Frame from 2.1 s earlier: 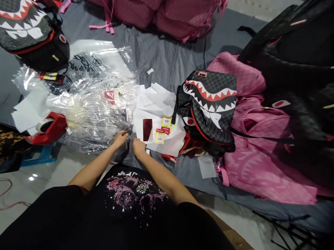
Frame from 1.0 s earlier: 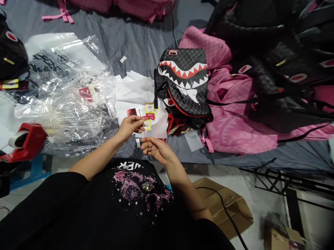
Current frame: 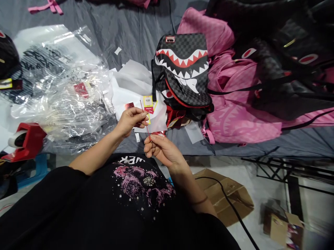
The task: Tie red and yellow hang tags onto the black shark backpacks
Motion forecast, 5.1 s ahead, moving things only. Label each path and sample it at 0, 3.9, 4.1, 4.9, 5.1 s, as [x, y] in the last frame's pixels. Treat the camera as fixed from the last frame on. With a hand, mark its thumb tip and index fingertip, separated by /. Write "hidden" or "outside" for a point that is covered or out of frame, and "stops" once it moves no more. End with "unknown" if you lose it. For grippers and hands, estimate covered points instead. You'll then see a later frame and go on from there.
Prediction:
clear plastic bag of tag strings: [70, 110] [70, 110] [70, 110] [78, 118] [83, 119]
thin red tag string: [145, 122] hidden hidden hidden [191, 160]

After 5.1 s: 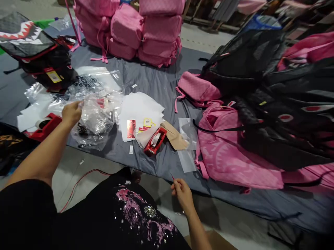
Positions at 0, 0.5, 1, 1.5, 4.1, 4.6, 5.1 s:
clear plastic bag of tag strings: [95, 118] [100, 88] [159, 93] [230, 111] [156, 105] [149, 105] [159, 96]
thin red tag string: [173, 179] [186, 180] [222, 170] [279, 165] hidden hidden hidden
left hand: [84, 106]/[85, 104] [88, 25]/[90, 25] [167, 75]/[163, 75] [283, 164]/[295, 156] [147, 86]/[147, 87] [156, 102]/[158, 105] [167, 69]/[166, 71]
right hand: [174, 181]/[174, 184] [188, 181]/[187, 185] [227, 175]/[222, 176] [286, 165]/[276, 167] unknown

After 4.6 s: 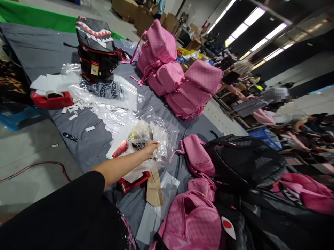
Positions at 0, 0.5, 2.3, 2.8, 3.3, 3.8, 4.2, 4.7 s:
clear plastic bag of tag strings: [150, 140] [162, 140] hidden [112, 127] [147, 159] stops
thin red tag string: hidden hidden [112, 105] [92, 104] [131, 232] outside outside outside
left hand: [158, 142]/[157, 146] [182, 127]/[181, 128] [102, 107]/[101, 107] [82, 104]/[79, 105] [114, 236]/[111, 219] outside outside outside

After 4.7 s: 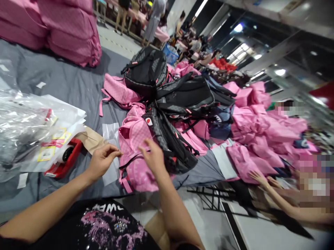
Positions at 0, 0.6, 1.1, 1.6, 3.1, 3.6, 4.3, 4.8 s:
black checkered shark backpack: [170, 144] [185, 129] [164, 138] [274, 114] [142, 125] stops
thin red tag string: [123, 154] [109, 148] [112, 156] hidden [158, 170] [159, 170] hidden hidden
red and yellow hang tags: [47, 151] [47, 151] [47, 151] [47, 151] [47, 151] [47, 151] [47, 151] [44, 145]
left hand: [121, 153]/[121, 155] [116, 132]/[113, 134] [123, 143]/[119, 144] [269, 118]/[266, 119] [157, 171]/[157, 170] [156, 171]/[157, 170] [58, 174]/[58, 173] [22, 147]/[25, 145]
right hand: [136, 147]/[138, 142] [205, 147]/[207, 133] [185, 163]/[184, 150] [277, 189]/[292, 178] [161, 168]/[158, 164] [164, 167]/[160, 165] [108, 173]/[106, 171] [50, 145]/[52, 141]

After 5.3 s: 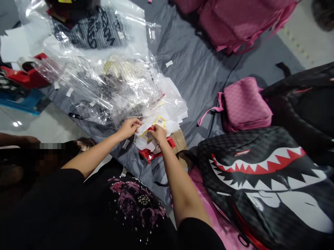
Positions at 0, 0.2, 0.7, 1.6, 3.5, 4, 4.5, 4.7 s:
red and yellow hang tags: [150, 129] [151, 133] [159, 140] [153, 155] hidden hidden hidden [196, 194]
shiny dark red hang tag: hidden [136, 123] [136, 123] [136, 123] [138, 123] [165, 141] [228, 182] [248, 222]
left hand: [139, 126]/[141, 125] [145, 137]/[147, 137] [153, 137]/[153, 136] [153, 151]/[155, 149] unknown
right hand: [149, 130]/[151, 130] [152, 130]/[153, 131] [163, 140]/[162, 138] [158, 154]/[153, 150] [130, 128]/[135, 123] unknown

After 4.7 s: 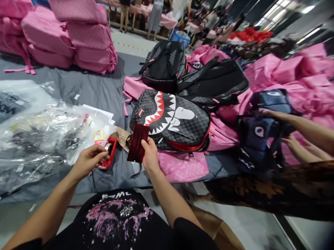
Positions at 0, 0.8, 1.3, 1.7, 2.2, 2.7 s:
red and yellow hang tags: [103, 153] [149, 177] [152, 172] [154, 169] [156, 164] hidden
shiny dark red hang tag: [138, 143] [151, 159] [136, 149] [152, 149] [164, 151] [159, 156]
left hand: [110, 152]/[108, 154] [156, 163]/[152, 161] [142, 159]/[141, 160] [155, 162]/[152, 162] [157, 165]/[155, 165] [153, 168]/[152, 169]

